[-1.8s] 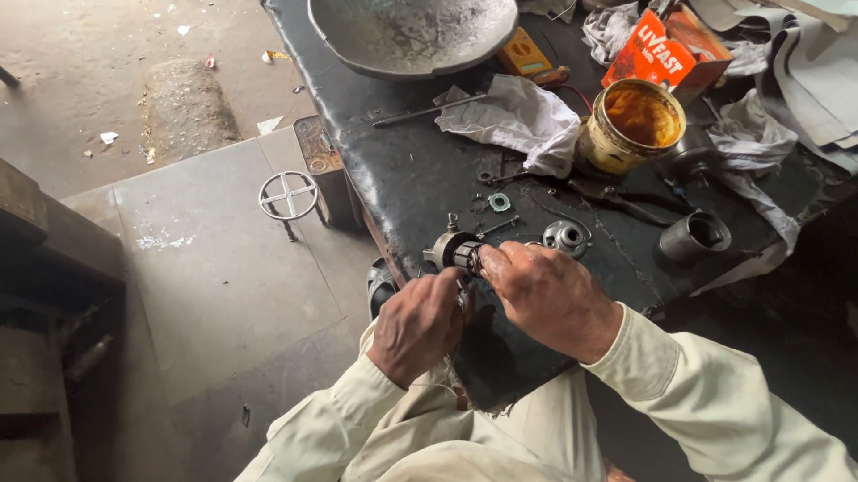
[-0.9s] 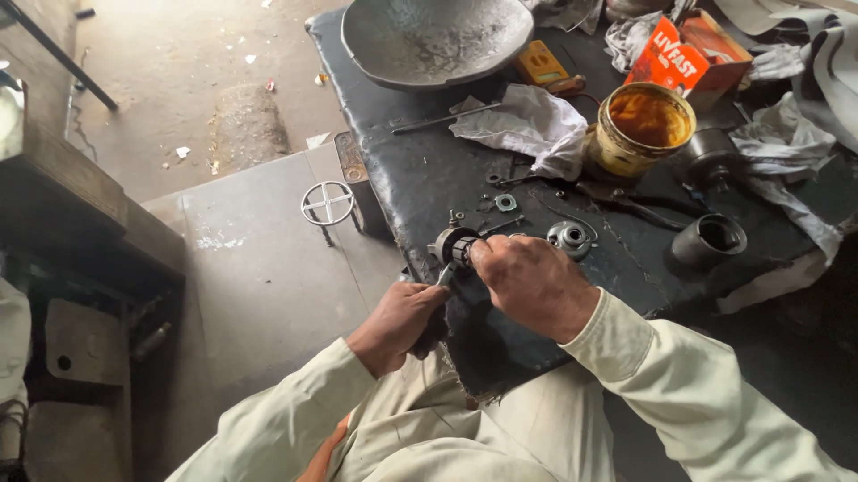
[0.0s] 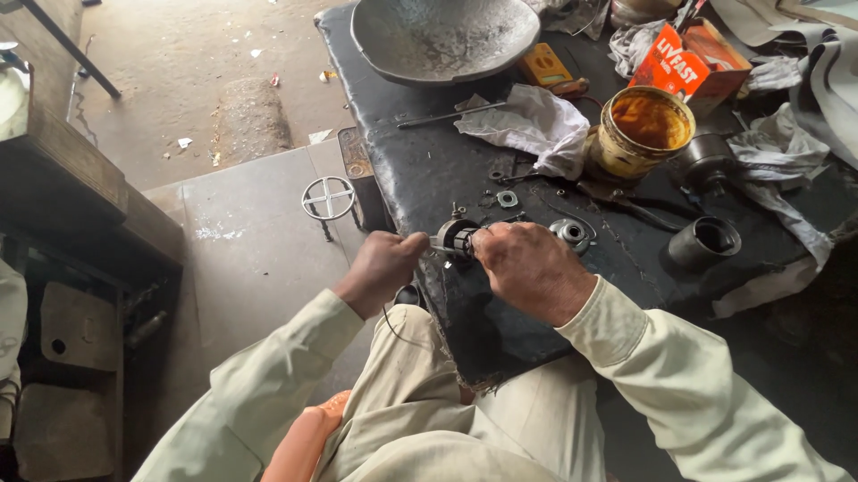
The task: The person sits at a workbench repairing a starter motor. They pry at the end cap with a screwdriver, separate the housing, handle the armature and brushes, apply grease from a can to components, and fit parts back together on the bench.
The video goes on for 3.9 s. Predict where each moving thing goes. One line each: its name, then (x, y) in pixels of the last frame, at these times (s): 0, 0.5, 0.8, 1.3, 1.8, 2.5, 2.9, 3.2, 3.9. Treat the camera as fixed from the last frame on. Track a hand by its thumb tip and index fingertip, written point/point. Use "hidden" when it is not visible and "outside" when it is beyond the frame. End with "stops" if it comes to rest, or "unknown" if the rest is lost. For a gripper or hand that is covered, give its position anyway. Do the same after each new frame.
metal alligator clip with wire: (444, 250) (483, 317) (479, 309) (473, 296) stops
left hand: (425, 233)/(414, 270) (471, 307)/(464, 320) (477, 292)/(466, 289) (461, 310)/(447, 278) (453, 277)/(445, 192) (467, 276)/(454, 200) stops
right hand: (486, 250)/(491, 251) (475, 262)/(487, 254) (481, 273)/(478, 250) (479, 265)/(496, 267) (491, 273)/(492, 251) (513, 256)/(534, 265) (521, 262)/(538, 276) (520, 261)/(541, 271) (490, 252)/(523, 262)

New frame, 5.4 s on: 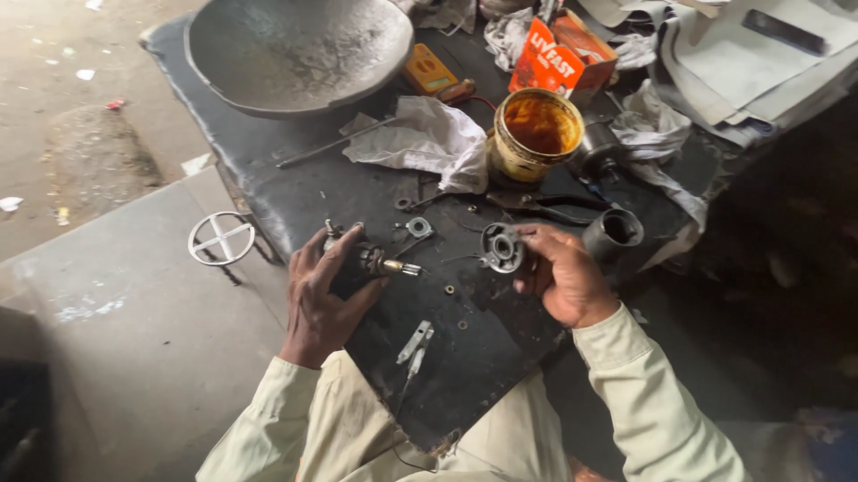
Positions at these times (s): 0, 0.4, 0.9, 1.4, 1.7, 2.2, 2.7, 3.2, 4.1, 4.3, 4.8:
starter motor armature with end housing: (365, 257) (353, 259) (352, 261) (352, 254) (351, 233) (346, 233) (334, 223) (337, 223) stops
round metal end cap: (501, 249) (493, 286) (497, 293) stops
thin dark washer: (404, 204) (404, 204) (404, 204) (404, 204) (404, 204) (400, 186) (406, 218) (399, 217) (414, 217) (417, 217) (405, 221)
left hand: (380, 286)/(354, 229) (372, 278)/(348, 238) (368, 281)/(345, 239) (364, 281)/(345, 231) (355, 257)/(349, 208) (350, 258)/(344, 211) (349, 251)/(331, 203) (352, 250)/(330, 199) (358, 247)/(331, 199) stops
right hand: (523, 239)/(511, 236) (510, 261)/(506, 276) (464, 225)/(467, 217) (446, 217)/(456, 206) (468, 227)/(474, 214) (403, 190)/(404, 187) (419, 215)/(415, 215) (411, 204)/(410, 210) (395, 213)/(395, 209) (427, 207)/(422, 202) (420, 214)/(416, 214)

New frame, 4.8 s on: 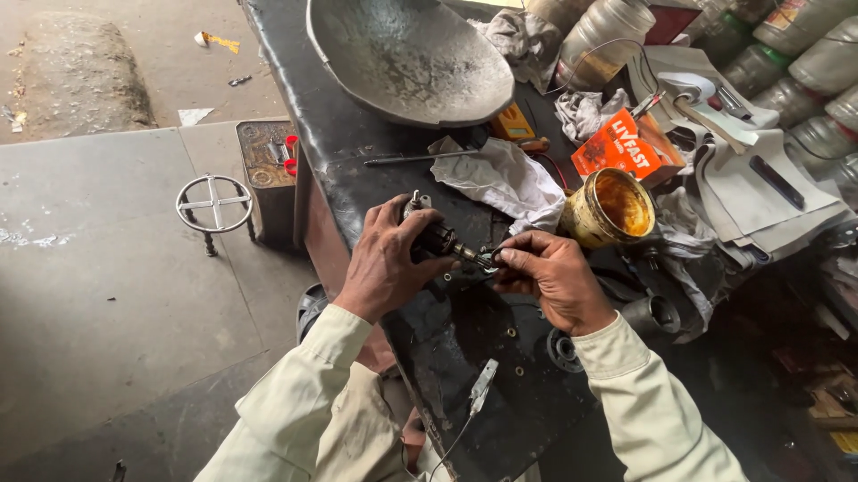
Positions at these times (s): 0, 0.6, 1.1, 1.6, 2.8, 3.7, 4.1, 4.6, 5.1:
thin dark washer: (497, 256) (529, 243) (577, 285) hidden hidden (522, 279) (530, 269) (514, 266) (494, 267)
left hand: (450, 266)/(437, 213) (445, 261)/(430, 213) (420, 271)/(415, 224) (419, 269)/(407, 184) (429, 266)/(406, 203) (429, 270)/(409, 196) (440, 275)/(414, 195) (437, 252)/(413, 198) (478, 270)/(474, 270)
right hand: (509, 253)/(503, 251) (542, 242)/(536, 235) (583, 284)/(577, 274) (547, 281)/(539, 286) (490, 281)/(490, 266) (529, 280)/(523, 282) (541, 264)/(531, 273) (525, 260)/(513, 262) (516, 258)/(508, 262)

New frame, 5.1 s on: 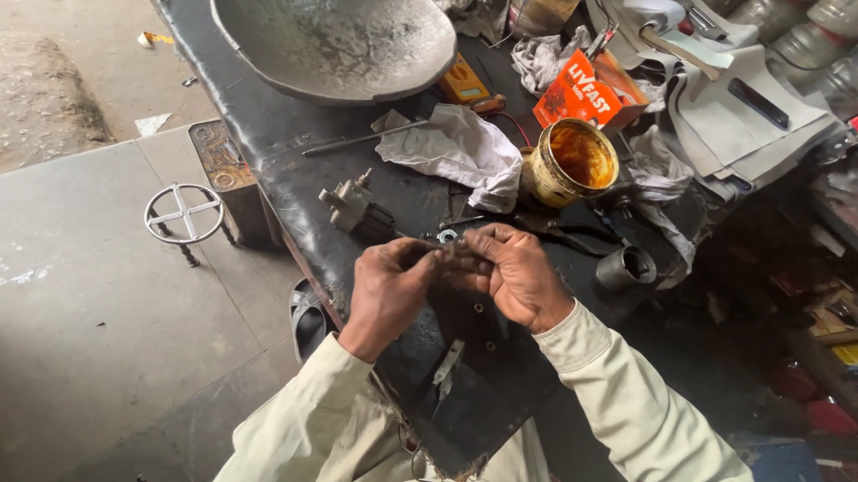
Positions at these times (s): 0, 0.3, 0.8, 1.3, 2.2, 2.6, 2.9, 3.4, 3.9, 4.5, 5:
starter motor armature with end housing: (365, 216) (365, 216) (365, 216) (365, 216) (365, 216) (389, 207) (370, 208) (398, 242) (399, 251) (383, 234) (366, 228)
thin dark washer: (450, 249) (465, 258) (459, 256) (445, 262) (451, 293) (476, 262) (499, 253) (460, 240) hidden hidden hidden
left hand: (438, 253)/(436, 253) (458, 271)/(461, 259) (445, 263)/(445, 257) (437, 265)/(448, 258) (411, 269)/(387, 237) (387, 234)/(386, 180) (384, 231)/(365, 183) (414, 267)/(394, 222) (422, 267)/(406, 231) (401, 258)/(379, 213) (373, 252)/(365, 205)
right hand: (478, 234)/(471, 239) (479, 231)/(471, 236) (475, 245)/(466, 245) (448, 284)/(451, 273) (449, 309)/(447, 283) (486, 274)/(478, 258) (507, 263)/(500, 248) (466, 254)/(460, 228) (431, 270)/(425, 235) (475, 246)/(470, 218) (435, 245)/(450, 234)

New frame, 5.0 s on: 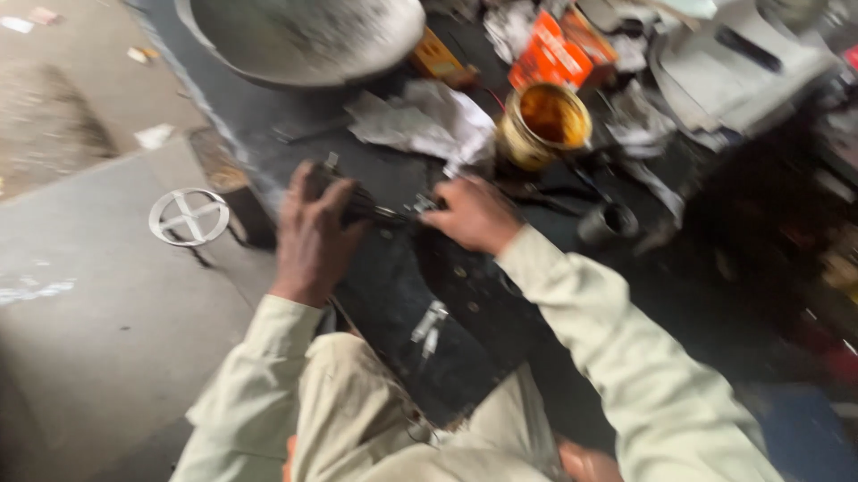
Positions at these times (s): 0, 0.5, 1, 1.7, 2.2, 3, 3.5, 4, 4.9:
round metal end cap: (537, 273) (537, 273) (537, 273) (412, 293) (357, 276) (385, 271) (390, 278) (359, 286) (378, 289)
small square silver plate with hole: (426, 205) (499, 207) (559, 255) (552, 250) stops
left hand: (366, 227)/(352, 181) (375, 243)/(358, 174) (379, 248)/(358, 212) (392, 249)/(440, 262) (327, 251)/(368, 257) (336, 256)/(383, 259) (359, 266)/(383, 272) (312, 269)/(365, 282) (353, 278)/(383, 268)
right hand: (426, 215)/(441, 204) (509, 204)/(507, 205) (567, 258)/(572, 241) (540, 213)/(549, 162) (545, 177)/(542, 156) (494, 283)/(475, 222) (407, 374)/(397, 292) (450, 240)/(443, 225) (419, 317)/(409, 300)

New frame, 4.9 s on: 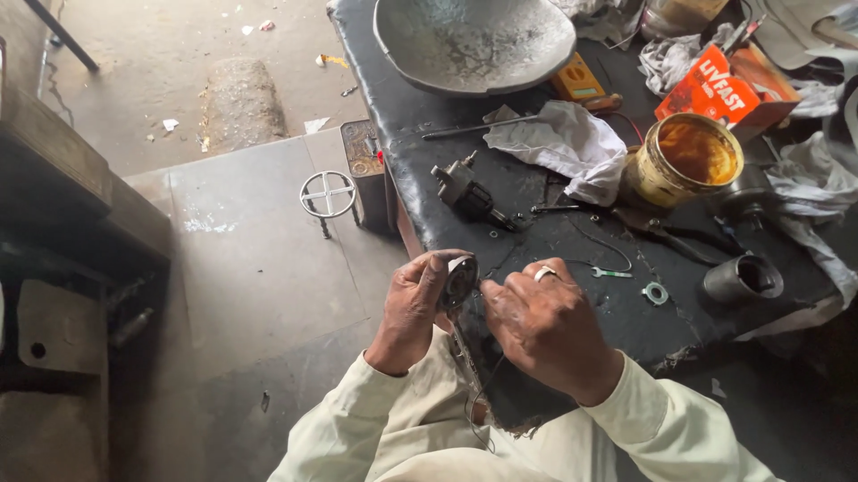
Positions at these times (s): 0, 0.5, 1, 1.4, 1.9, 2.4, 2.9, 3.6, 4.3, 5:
round metal end cap: (459, 280) (450, 274) (454, 270) (451, 271) (454, 260) (464, 259) (459, 257) (458, 261) (448, 263) (430, 264)
long dark bolt: hidden hidden hidden (501, 282) (503, 296) hidden hidden hidden (714, 165) (586, 244)
left hand: (438, 259)/(468, 259) (435, 252)/(461, 252) (453, 258)/(466, 246) (439, 243)/(457, 243) (430, 236)/(457, 240) (441, 239)/(467, 240) (439, 238)/(459, 240) (440, 239)/(459, 241) (424, 240)/(457, 251) (402, 238)/(439, 250)
right hand: (491, 307)/(484, 287) (484, 302)/(488, 292) (495, 302)/(497, 291) (516, 297)/(509, 290) (494, 296)/(495, 291) (498, 298)/(497, 296) (500, 305)/(507, 297) (496, 297)/(503, 293) (714, 184)/(713, 183) (606, 248)/(610, 216)

